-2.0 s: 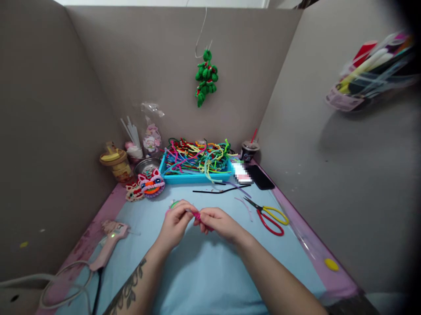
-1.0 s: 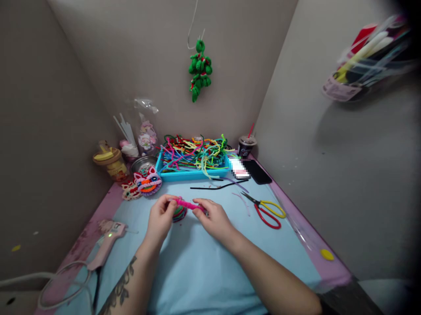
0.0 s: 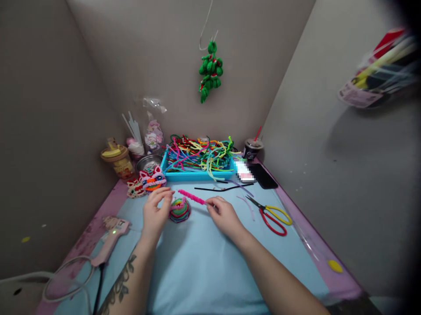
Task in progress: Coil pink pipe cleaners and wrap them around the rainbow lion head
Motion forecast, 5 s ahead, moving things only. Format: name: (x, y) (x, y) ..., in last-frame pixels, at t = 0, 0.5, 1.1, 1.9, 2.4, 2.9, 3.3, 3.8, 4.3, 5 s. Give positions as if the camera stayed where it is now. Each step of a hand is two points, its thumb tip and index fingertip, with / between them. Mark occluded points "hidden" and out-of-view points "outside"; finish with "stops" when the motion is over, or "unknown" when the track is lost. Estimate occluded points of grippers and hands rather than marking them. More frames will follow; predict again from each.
coiled hot pink pipe cleaner: (192, 197) (182, 201) (151, 194) (196, 202) (193, 203) (194, 203) (197, 205) (199, 206) (201, 205) (198, 202)
thin pale coiling rod: hidden (198, 208) (210, 201) (221, 206) (229, 209) stops
left hand: (171, 195)/(173, 194) (195, 206)/(191, 198) (169, 192)/(161, 188) (193, 208)/(191, 202) (196, 208)/(196, 203) (192, 205)/(192, 200) (196, 209)/(197, 203) (196, 209)/(196, 207) (198, 211)/(197, 207) (193, 205)/(193, 204)
right hand: (210, 207)/(205, 207) (201, 213)/(200, 212) (221, 200)/(218, 199) (208, 198)/(209, 201) (203, 203)/(209, 205) (205, 203)/(210, 205) (203, 204)/(206, 202) (206, 201)/(208, 200) (208, 199)/(210, 200) (207, 200)/(206, 197)

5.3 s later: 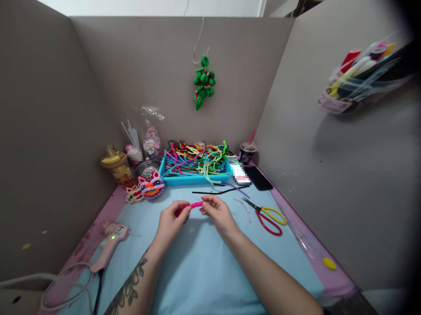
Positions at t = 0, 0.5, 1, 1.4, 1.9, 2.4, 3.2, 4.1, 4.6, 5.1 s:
coiled hot pink pipe cleaner: (195, 205) (196, 204) (195, 209) (195, 210) (196, 212) (196, 211) (187, 223) (186, 212) (191, 207) (192, 206)
rainbow pipe cleaner lion head: (176, 206) (176, 206) (176, 206) (176, 206) (176, 206) (176, 206) (179, 213) (180, 203) (189, 200) (191, 201)
left hand: (191, 207)/(190, 206) (189, 205)/(187, 204) (194, 215)/(192, 205) (192, 212)/(192, 211) (193, 212)/(192, 211) (195, 212)/(194, 213) (177, 226)/(176, 204) (181, 204)/(174, 197) (193, 209)/(192, 203) (196, 207)/(196, 202)
right hand: (203, 202)/(203, 200) (207, 201)/(211, 201) (198, 210)/(196, 204) (198, 211)/(196, 209) (197, 214)/(194, 213) (200, 211)/(196, 212) (192, 223)/(190, 221) (193, 213)/(193, 211) (197, 207)/(195, 205) (200, 207)/(199, 208)

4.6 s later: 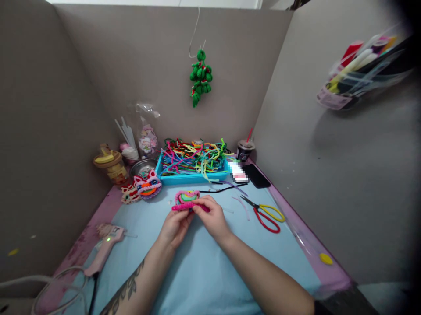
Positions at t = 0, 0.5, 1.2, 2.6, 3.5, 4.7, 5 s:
coiled hot pink pipe cleaner: (189, 207) (190, 206) (179, 202) (184, 205) (184, 205) (186, 207) (187, 208)
left hand: (191, 209)/(190, 203) (194, 207)/(194, 202) (180, 199)/(179, 198) (185, 202)/(185, 197) (183, 202)/(183, 198) (184, 204)/(185, 199) (186, 205)/(188, 199)
right hand: (195, 206)/(192, 204) (197, 206)/(197, 207) (201, 205)/(198, 206) (201, 201)/(200, 200) (205, 200)/(202, 204) (203, 205)/(203, 207) (202, 204)/(205, 206)

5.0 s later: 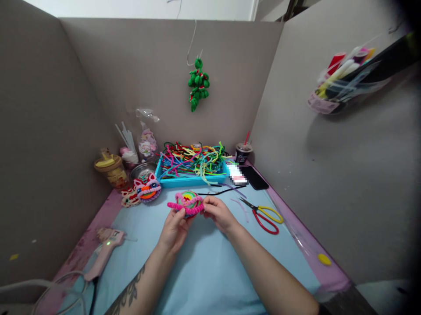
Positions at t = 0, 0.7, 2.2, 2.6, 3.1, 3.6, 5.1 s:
coiled hot pink pipe cleaner: (187, 210) (186, 210) (217, 226) (204, 211) (198, 211) (198, 212) (201, 229)
rainbow pipe cleaner lion head: (189, 202) (188, 200) (190, 218) (195, 217) (189, 204) stops
left hand: (185, 207)/(187, 202) (184, 207)/(185, 199) (184, 207)/(187, 200) (192, 219)/(192, 215) (194, 216)/(196, 211) stops
right hand: (201, 206)/(204, 208) (203, 202)/(201, 203) (211, 218)/(208, 220) (204, 213)/(202, 214) (202, 210)/(201, 213) (201, 209)/(201, 214) (203, 208)/(194, 204)

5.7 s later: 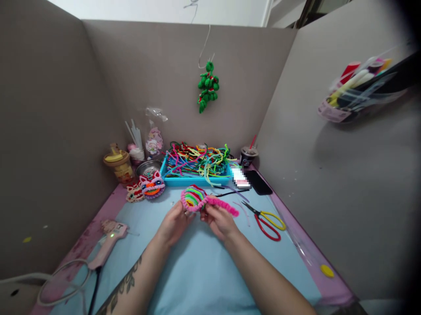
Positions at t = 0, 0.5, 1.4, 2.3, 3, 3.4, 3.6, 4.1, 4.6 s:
coiled hot pink pipe cleaner: (222, 206) (222, 202) (192, 211) (195, 207) (195, 206) (192, 201) (193, 202) (192, 214) (188, 213)
left hand: (184, 201)/(192, 197) (190, 204)/(192, 198) (196, 208)/(193, 199) (195, 209)/(196, 204) (192, 205)/(192, 203) (181, 200)/(186, 194) (182, 200)/(187, 194) (188, 205)/(187, 193) (190, 206)/(186, 192)
right hand: (206, 204)/(205, 204) (212, 198)/(211, 195) (202, 211)/(194, 204) (201, 209)/(196, 204) (201, 212)/(195, 198) (208, 205)/(207, 198) (204, 207)/(205, 200) (204, 208)/(202, 206) (202, 209)/(200, 207)

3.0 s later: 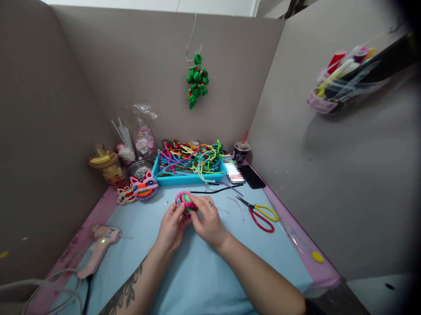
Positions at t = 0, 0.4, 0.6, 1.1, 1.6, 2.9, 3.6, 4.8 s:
coiled hot pink pipe cleaner: (188, 206) (185, 201) (186, 201) (186, 214) (182, 212) (185, 209) (188, 208) (192, 210)
left hand: (185, 204)/(185, 202) (173, 200)/(179, 194) (175, 200)/(180, 193) (182, 204)/(180, 193) (184, 206)/(179, 192) (193, 210)/(189, 199) (192, 212)/(189, 210) (188, 215)/(186, 216)
right hand: (195, 211)/(188, 198) (202, 203)/(200, 197) (198, 205)/(198, 198) (198, 207)/(196, 204) (195, 208)/(194, 205) (197, 208)/(191, 205) (195, 209)/(192, 209) (200, 206)/(195, 207)

